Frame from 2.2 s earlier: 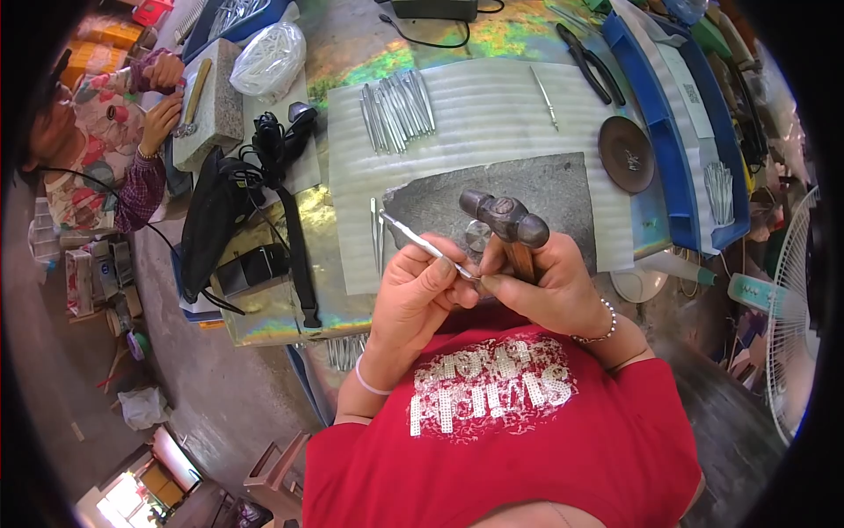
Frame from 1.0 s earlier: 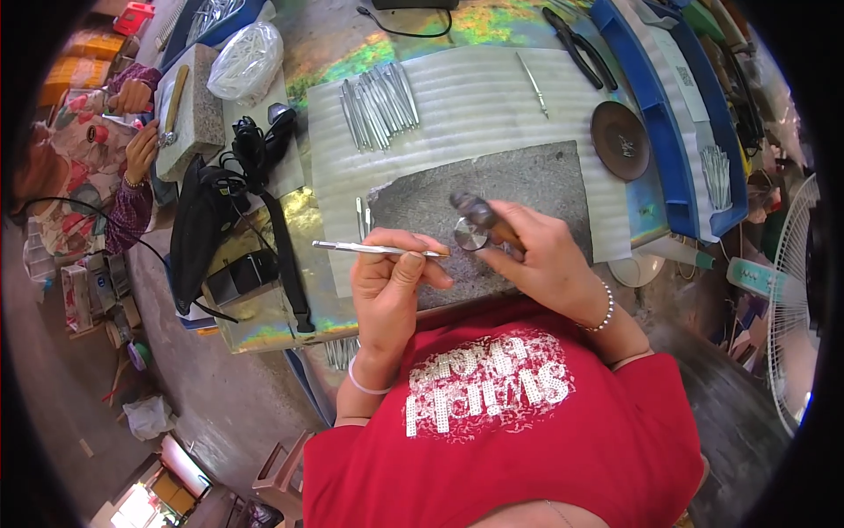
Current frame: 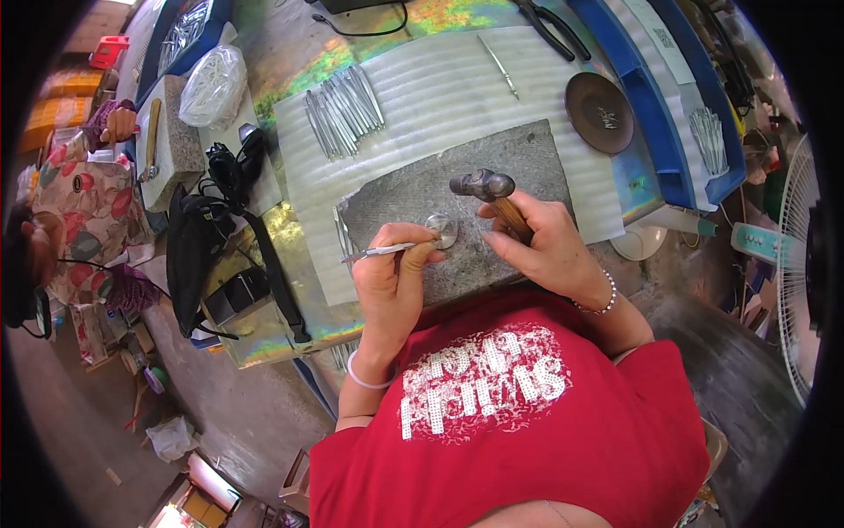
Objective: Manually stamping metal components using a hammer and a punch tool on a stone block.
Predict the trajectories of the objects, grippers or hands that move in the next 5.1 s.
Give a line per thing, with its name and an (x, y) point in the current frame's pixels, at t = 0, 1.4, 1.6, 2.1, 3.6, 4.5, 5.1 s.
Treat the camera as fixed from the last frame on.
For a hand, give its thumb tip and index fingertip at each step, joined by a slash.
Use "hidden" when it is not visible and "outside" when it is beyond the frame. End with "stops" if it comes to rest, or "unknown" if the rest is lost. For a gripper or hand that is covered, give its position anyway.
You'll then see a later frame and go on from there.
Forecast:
ball-peen hammer with wooden handle: (501, 203) (484, 251) (444, 303) (502, 284) (518, 203) (506, 184) (506, 184)
slim tapered metal piece: (392, 249) (454, 270) (455, 264) (455, 252) (362, 241) (370, 265) (456, 250)
slim metal piece with pointed tip: (498, 66) (498, 66) (498, 66) (498, 66) (498, 66) (497, 167) (484, 292)
left hand: (426, 241)/(429, 238) (436, 261)/(446, 243) (459, 263)/(457, 244) (440, 249)/(449, 242) (401, 251)/(413, 247) (395, 277)/(397, 256) (450, 271)/(452, 252)
right hand: (491, 239)/(494, 215) (481, 286)/(471, 241) (457, 315)/(449, 288) (542, 328)/(511, 271) (549, 240)/(527, 189) (499, 47)/(500, 41) (491, 273)/(485, 266)

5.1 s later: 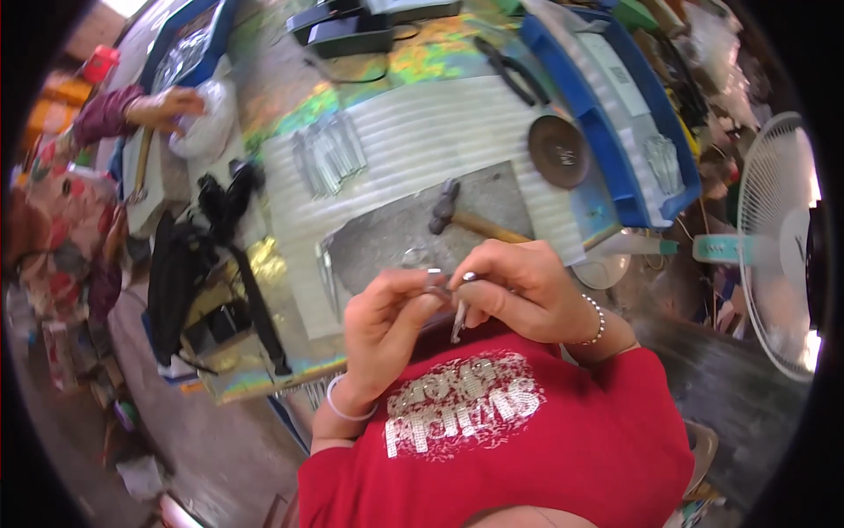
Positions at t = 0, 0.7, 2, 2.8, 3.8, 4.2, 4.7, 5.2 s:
ball-peen hammer with wooden handle: (475, 222) (475, 222) (475, 222) (475, 222) (475, 222) (469, 220) (482, 225) (480, 238)
slim tapered metal piece: (434, 279) (441, 303) (423, 316) (433, 309) (391, 297) (373, 272) (387, 271) (384, 271)
slim metal piece with pointed tip: (462, 310) (448, 302) (435, 309) (448, 301) (458, 155) (459, 114) stops
left hand: (429, 298)/(430, 280) (440, 324)/(434, 316) (426, 295)/(419, 293) (445, 283)/(429, 287) (406, 300)/(393, 296) (402, 280)/(401, 271) (409, 272)/(409, 269) (406, 270)/(408, 269)
right hand: (466, 293)/(461, 288) (442, 319)/(441, 301) (415, 251)/(427, 261) (436, 244)/(442, 255) (448, 86)/(458, 84) (488, 238)/(479, 202) (507, 246)/(496, 221) (501, 265)/(492, 243)

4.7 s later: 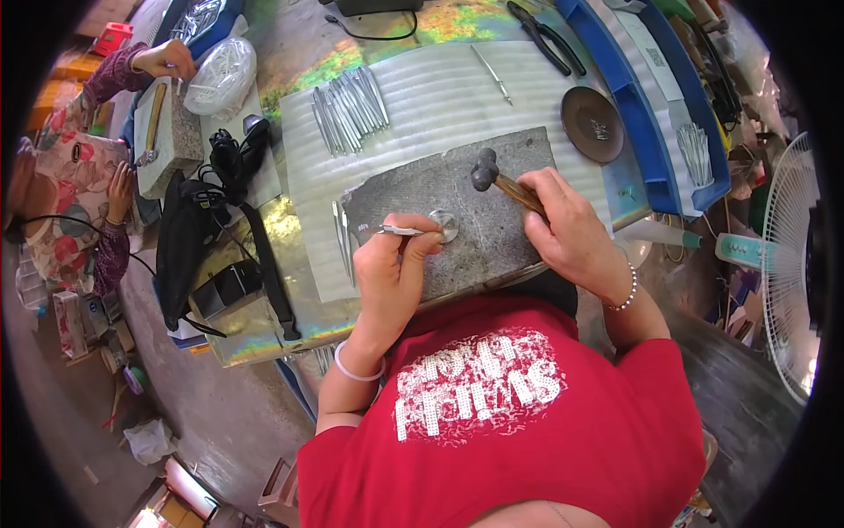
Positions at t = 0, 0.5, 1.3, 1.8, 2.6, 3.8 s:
ball-peen hammer with wooden handle: (512, 189) (511, 202) (465, 273) (517, 279) (514, 193) (496, 176)
slim tapered metal piece: (407, 231) (405, 230) (436, 241) (457, 248) (350, 236) (437, 295)
left hand: (431, 233)/(431, 229) (428, 231)/(430, 230) (448, 255)/(454, 240) (445, 244)/(450, 237) (402, 244)/(408, 236) (447, 313)/(438, 306)
right hand: (537, 213)/(527, 186) (530, 232)/(523, 208) (467, 289)/(462, 258) (545, 303)/(523, 261) (539, 223)/(521, 176) (436, 280)/(436, 275)

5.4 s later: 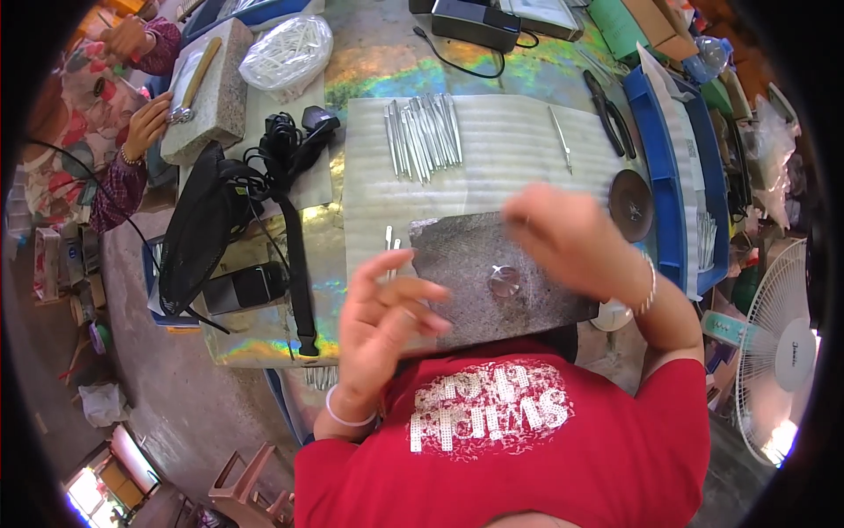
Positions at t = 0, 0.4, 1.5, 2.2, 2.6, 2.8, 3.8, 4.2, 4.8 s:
ball-peen hammer with wooden handle: (568, 250) (568, 250) (649, 216) (636, 185) (653, 187) (652, 186) (584, 255) (561, 267) (561, 272)
slim tapered metal piece: (388, 248) (388, 248) (434, 316) (431, 302) (416, 294) (409, 293) (459, 293) (455, 284) (470, 287)
left hand: (419, 307)/(401, 251) (389, 278)/(377, 254) (442, 299)/(451, 288) (451, 292)/(459, 282) (441, 291)/(444, 283) (436, 288)/(438, 280) (486, 307)/(499, 294) (472, 296)/(483, 286) (475, 293)/(486, 284)
right hand: (518, 229)/(516, 214) (464, 124)/(468, 108) (637, 226)/(638, 219) (631, 201)/(635, 200) (639, 200)/(639, 202) (638, 200)/(638, 198) (559, 297)/(548, 272) (524, 309)/(521, 294) (517, 299)/(521, 293)

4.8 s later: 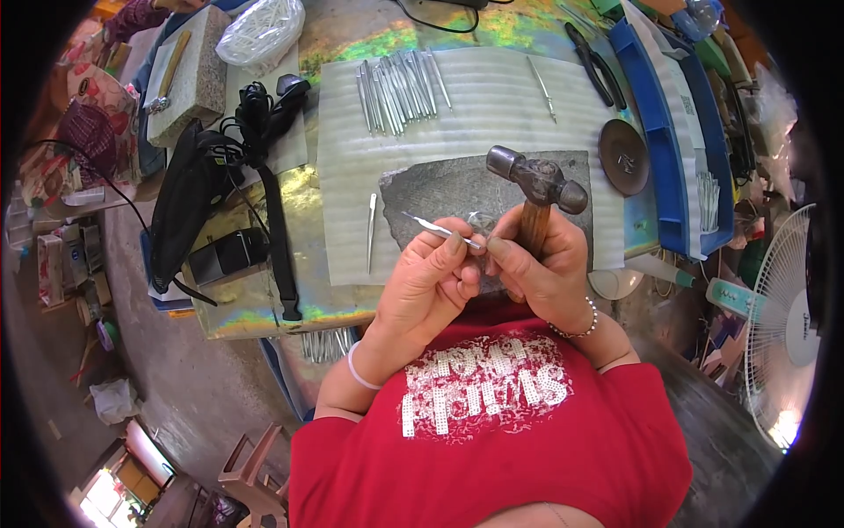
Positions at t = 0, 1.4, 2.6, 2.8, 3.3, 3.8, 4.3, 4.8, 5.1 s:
ball-peen hammer with wooden handle: (535, 206) (526, 210) (527, 206) (528, 207) (534, 248) (568, 266) (559, 292) (744, 426) (628, 269)
slim tapered metal piece: (442, 232) (419, 226) (429, 231) (432, 235) (489, 274) (495, 255) (491, 248) (493, 249) (479, 232)
left hand: (447, 238)/(459, 229) (458, 236)/(462, 229) (464, 233)/(463, 230) (462, 237)/(466, 234) (470, 263)/(488, 242) (474, 250)/(483, 244) (474, 247)/(484, 239) (471, 246)/(484, 240) (476, 237)/(480, 233)
right hand: (492, 242)/(496, 236) (521, 236)/(523, 206) (527, 236)/(524, 205) (528, 236)/(524, 205) (517, 294)/(516, 253) (572, 304)/(578, 257) (585, 331)/(587, 282) (620, 380)/(627, 331) (610, 301)/(620, 244)

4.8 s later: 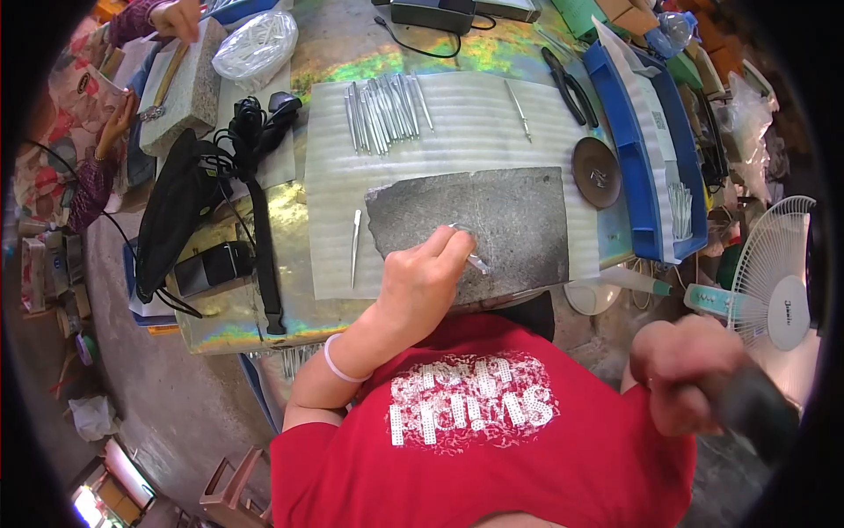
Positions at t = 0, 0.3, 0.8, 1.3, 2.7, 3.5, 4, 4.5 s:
ball-peen hammer with wooden handle: (732, 400) (602, 265) (515, 199) (512, 203) (545, 243) (536, 274) (590, 240) (529, 210)
slim tapered metal piece: (475, 260) (462, 244) (397, 221) (415, 218) (425, 231) (469, 253) (420, 238) (458, 258)
left hand: (453, 258)/(465, 251) (458, 249)/(462, 244) (415, 227)/(429, 232) (443, 237)/(442, 222) (446, 242)/(450, 243) (458, 254)/(469, 247) (459, 254)/(462, 246) (483, 292)/(489, 290)
right hand: (604, 374)/(606, 327) (587, 298)/(593, 242) (535, 230)/(530, 190) (532, 239)/(524, 196) (553, 269)/(545, 234) (557, 308)/(552, 253) (584, 278)/(591, 221) (533, 234)/(529, 205)

